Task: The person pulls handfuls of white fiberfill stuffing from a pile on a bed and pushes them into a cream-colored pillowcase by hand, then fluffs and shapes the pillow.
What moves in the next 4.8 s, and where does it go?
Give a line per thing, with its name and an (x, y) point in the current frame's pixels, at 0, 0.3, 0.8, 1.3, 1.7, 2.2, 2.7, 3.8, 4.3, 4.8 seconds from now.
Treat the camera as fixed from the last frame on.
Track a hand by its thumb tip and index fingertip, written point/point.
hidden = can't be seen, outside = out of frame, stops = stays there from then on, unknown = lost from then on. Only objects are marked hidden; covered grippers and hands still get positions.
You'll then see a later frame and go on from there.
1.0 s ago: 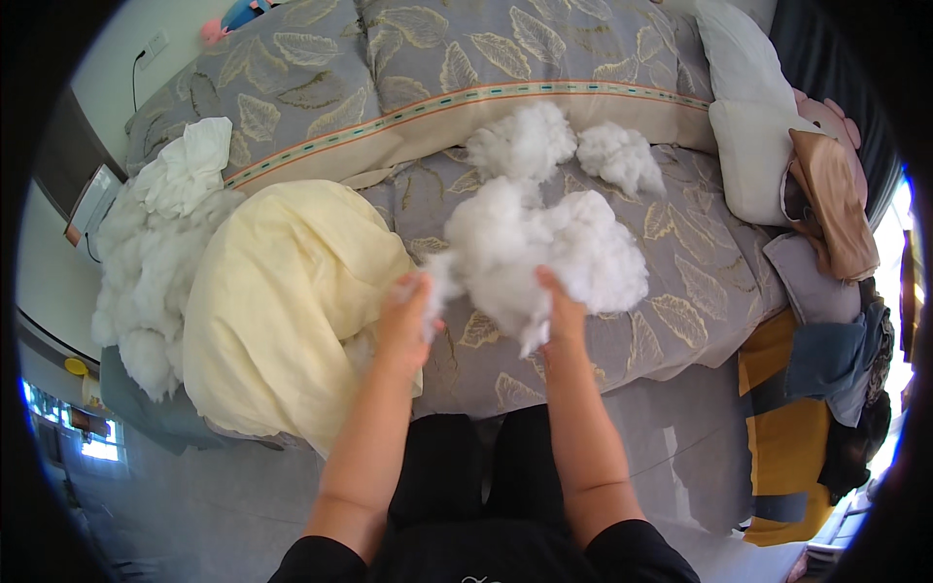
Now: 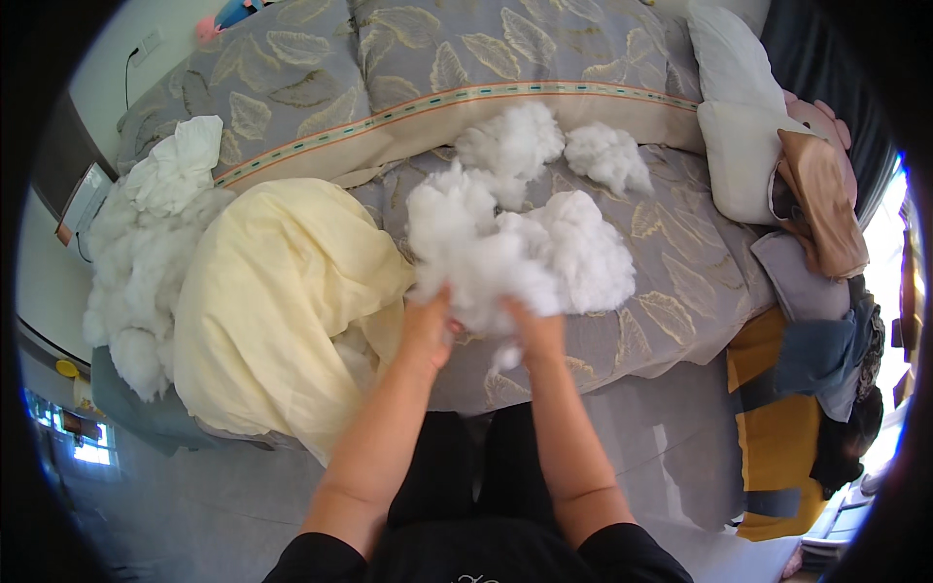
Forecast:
cream pillowcase: (284, 306) (284, 306) (284, 306) (284, 306) (284, 306) (284, 306) (268, 313) (273, 321) (271, 322) (278, 318)
handful of white fiberfill: (493, 284) (470, 294) (474, 305) (479, 296) (498, 290) (524, 285) (342, 326) (350, 381) hidden hidden
left hand: (444, 284)/(441, 276) (433, 282)/(436, 273) (415, 289)/(412, 276) (409, 286)/(410, 282) (467, 308)/(460, 288) (443, 333)/(417, 270) (304, 293)/(307, 288) (326, 331)/(335, 321) (340, 347)/(340, 326) (445, 302)/(452, 302)
right hand: (509, 296)/(523, 278) (533, 286)/(548, 275) (510, 291)/(512, 279) (534, 280)/(541, 267) (505, 290)/(513, 271) (532, 277)/(527, 266) (341, 336)/(349, 311) (353, 380)/(338, 357) (443, 343)/(434, 322) (484, 326)/(485, 309)

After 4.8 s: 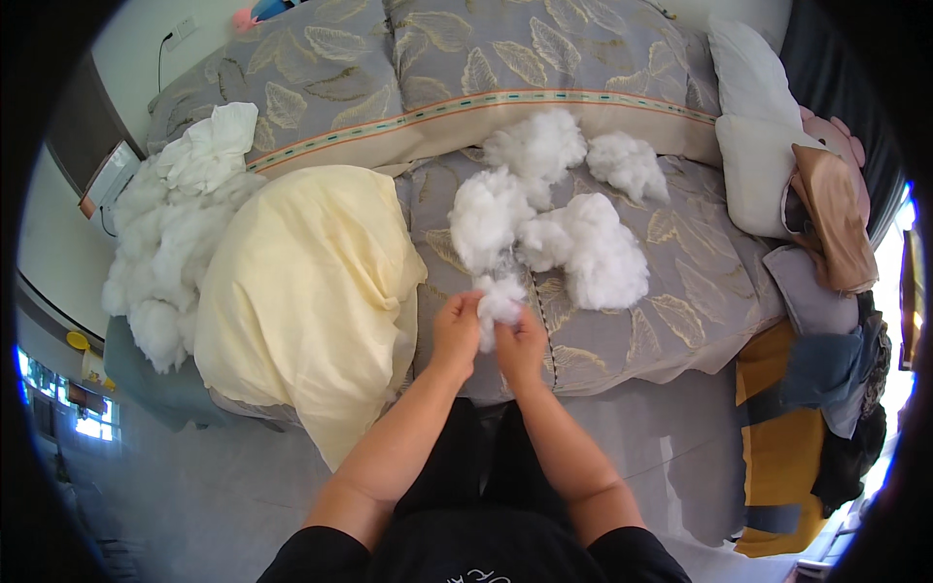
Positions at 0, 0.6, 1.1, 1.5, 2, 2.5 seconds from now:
handful of white fiberfill: (499, 302) (527, 291) (547, 298) (527, 311) (478, 318) (378, 331)
left hand: (469, 290)/(475, 292) (440, 286)/(450, 288) (435, 278)/(447, 284) (481, 309)/(479, 327) (407, 319)/(395, 294) (367, 296)/(350, 292)
right hand: (503, 316)/(505, 300) (528, 298)/(539, 281) (546, 313)/(555, 286) (526, 322)/(526, 300) (474, 329)/(478, 302) (376, 352)/(375, 334)

